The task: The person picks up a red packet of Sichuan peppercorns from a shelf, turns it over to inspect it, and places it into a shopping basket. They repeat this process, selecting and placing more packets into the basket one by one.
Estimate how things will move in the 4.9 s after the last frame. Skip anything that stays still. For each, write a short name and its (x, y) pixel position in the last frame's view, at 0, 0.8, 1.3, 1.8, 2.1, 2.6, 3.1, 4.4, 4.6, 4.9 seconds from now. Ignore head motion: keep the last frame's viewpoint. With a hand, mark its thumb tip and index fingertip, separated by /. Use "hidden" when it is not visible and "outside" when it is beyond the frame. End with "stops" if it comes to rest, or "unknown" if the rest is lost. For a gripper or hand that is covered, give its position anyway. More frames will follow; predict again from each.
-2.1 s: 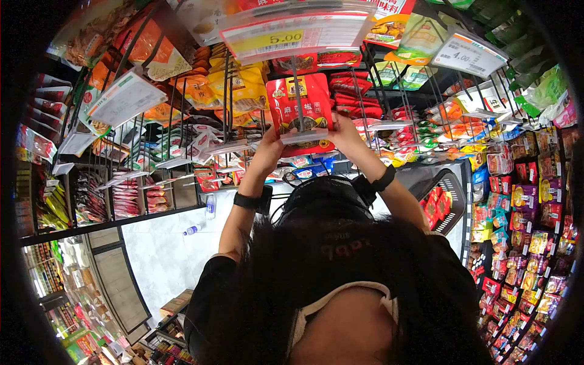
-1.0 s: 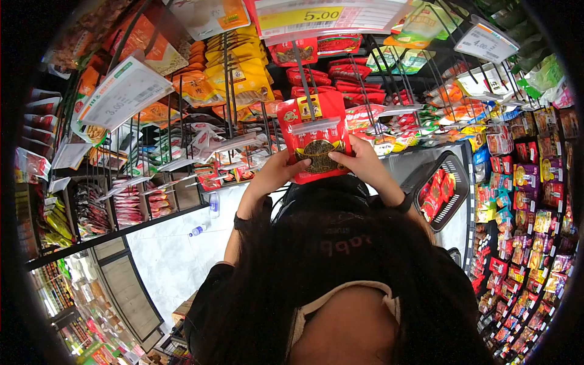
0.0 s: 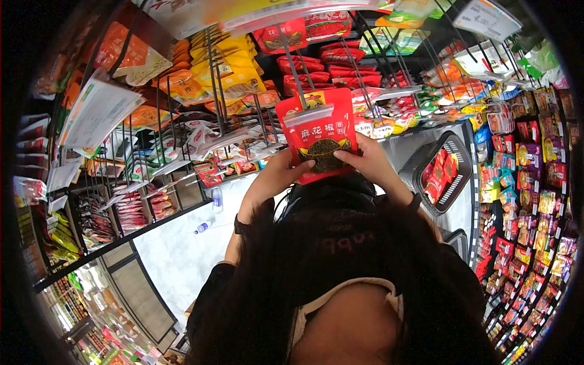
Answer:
large red Sichuan peppercorn packet: (318, 135) (390, 150) (414, 166) (420, 210) (447, 208) (474, 187) (452, 195) (450, 172) stops
left hand: (310, 165)/(308, 158) (404, 177)/(396, 169) (432, 198)/(424, 193) (432, 245)/(427, 238) (454, 240)/(449, 237) (481, 201)/(478, 197) (458, 200)/(455, 199) (456, 178)/(455, 178) (456, 184)/(452, 183) (437, 213)/(431, 208)
right hand: (338, 153)/(340, 140) (423, 170)/(421, 159) (446, 186)/(443, 177) (448, 234)/(447, 224) (473, 232)/(472, 225) (485, 206)/(485, 203) (462, 207)/(460, 205) (457, 196)/(456, 195) (457, 194)/(457, 191) (451, 197)/(450, 192)

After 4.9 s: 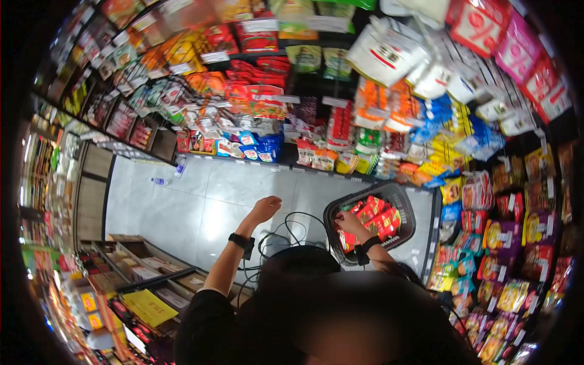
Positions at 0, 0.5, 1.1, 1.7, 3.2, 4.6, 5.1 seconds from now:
small red Sichuan peppercorn packet: (220, 41) (220, 41) (220, 41) (220, 41) (223, 42) (194, 72) (191, 78)
left hand: (280, 205)/(280, 201) (222, 198)/(224, 194) (215, 177)/(217, 174) (217, 127)/(219, 125) (206, 54)/(211, 54) (191, 86)/(190, 89) (188, 91)/(187, 95)
right hand: (334, 221)/(337, 217) (280, 197)/(283, 191) (255, 164)/(258, 159) (237, 112)/(240, 110) (225, 51)/(235, 42) (194, 79)/(201, 73) (192, 84)/(201, 79)

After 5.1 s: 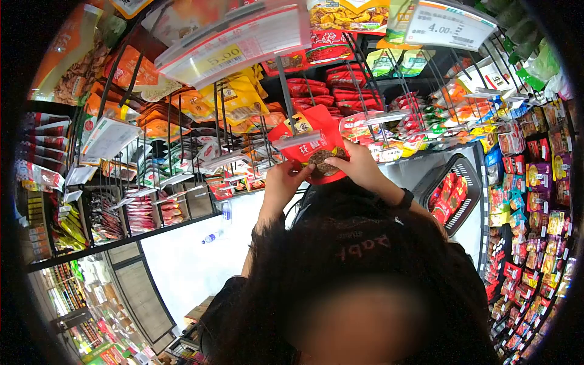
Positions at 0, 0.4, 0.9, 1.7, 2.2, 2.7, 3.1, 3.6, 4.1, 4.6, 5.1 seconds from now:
small red Sichuan peppercorn packet: (311, 146) (325, 151) (382, 164) (400, 216) (425, 245) (466, 232) (465, 216) (446, 225) (450, 194) stops
left hand: (310, 168)/(300, 171) (329, 172)/(318, 173) (383, 186)/(374, 184) (406, 249)/(396, 250) (430, 272)/(421, 270) (478, 249)/(472, 247) (477, 217)/(474, 215) (454, 223)/(452, 220) (451, 218)/(450, 216) (456, 218)/(455, 216) (455, 236)/(454, 231)
right hand: (330, 161)/(333, 144) (348, 164)/(350, 144) (406, 173)/(409, 166) (423, 230)/(425, 223) (444, 259)/(445, 257) (485, 243)/(484, 240) (478, 224)/(476, 223) (457, 231)/(454, 232) (460, 223)/(459, 224) (460, 232)/(458, 233) (462, 224)/(461, 221)

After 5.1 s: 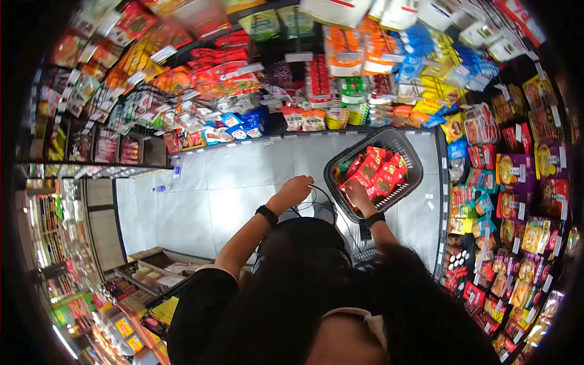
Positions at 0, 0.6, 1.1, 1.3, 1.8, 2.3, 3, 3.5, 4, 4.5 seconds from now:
left hand: (309, 188)/(311, 183) (240, 223)/(240, 216) (229, 208)/(229, 201) (226, 185)/(225, 178) (214, 162)/(214, 156) (169, 144)/(169, 138) (171, 142)/(174, 137) (120, 105)/(124, 99) (125, 39)/(128, 36) (126, 34)/(133, 28)
right hand: (346, 187)/(346, 184) (266, 202)/(268, 195) (259, 191)/(264, 182) (259, 170)/(265, 163) (190, 113)/(190, 110) (52, 88)/(47, 85) (54, 91)/(50, 91) (62, 103)/(60, 102) (151, 18)/(163, 10) (146, 24)/(158, 13)

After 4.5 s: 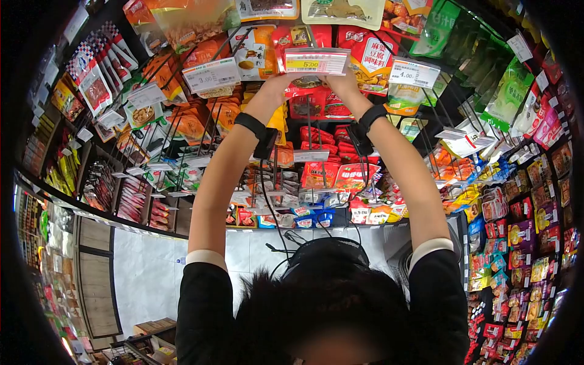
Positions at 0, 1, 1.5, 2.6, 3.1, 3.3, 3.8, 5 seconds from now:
large red Sichuan peppercorn packet: (305, 57) (308, 85) (313, 115) (326, 187) (373, 238) (395, 248) (402, 279) (449, 298)
left hand: (305, 72)/(301, 68) (294, 92)/(296, 86) (297, 126)/(300, 117) (316, 207)/(315, 200) (363, 254)/(364, 247) (388, 269)/(386, 262) (399, 302)/(397, 296) (449, 315)/(447, 311)
right hand: (316, 75)/(329, 69) (321, 102)/(321, 96) (328, 141)/(328, 126) (341, 215)/(343, 205) (387, 253)/(389, 245) (408, 262)/(408, 256) (415, 292)/(412, 281) (457, 313)/(457, 304)

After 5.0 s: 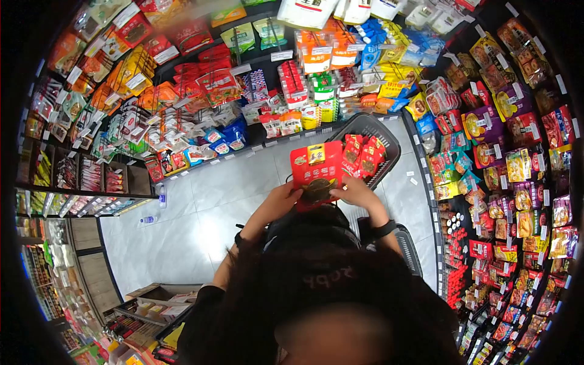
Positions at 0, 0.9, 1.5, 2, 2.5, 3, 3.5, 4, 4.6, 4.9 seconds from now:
large red Sichuan peppercorn packet: (317, 173) (372, 183) (370, 161) (368, 159) (370, 153) (370, 153) (370, 153) hidden hidden hidden
left hand: (300, 190)/(302, 186) (354, 190)/(356, 186) (361, 166)/(358, 165) (367, 160)/(366, 157) (366, 158)/(366, 157) (333, 164)/(330, 156) (235, 195)/(235, 183) (179, 215)/(182, 205) (155, 148)/(160, 144) (155, 107)/(160, 103)
right hand: (332, 194)/(332, 181) (383, 190)/(380, 193) (372, 172)/(376, 173) (369, 173)/(375, 176) (386, 155)/(383, 154) (373, 157)/(372, 153) (260, 146)/(258, 142) (233, 142)/(233, 139) (195, 80)/(195, 80) (171, 58)/(171, 59)

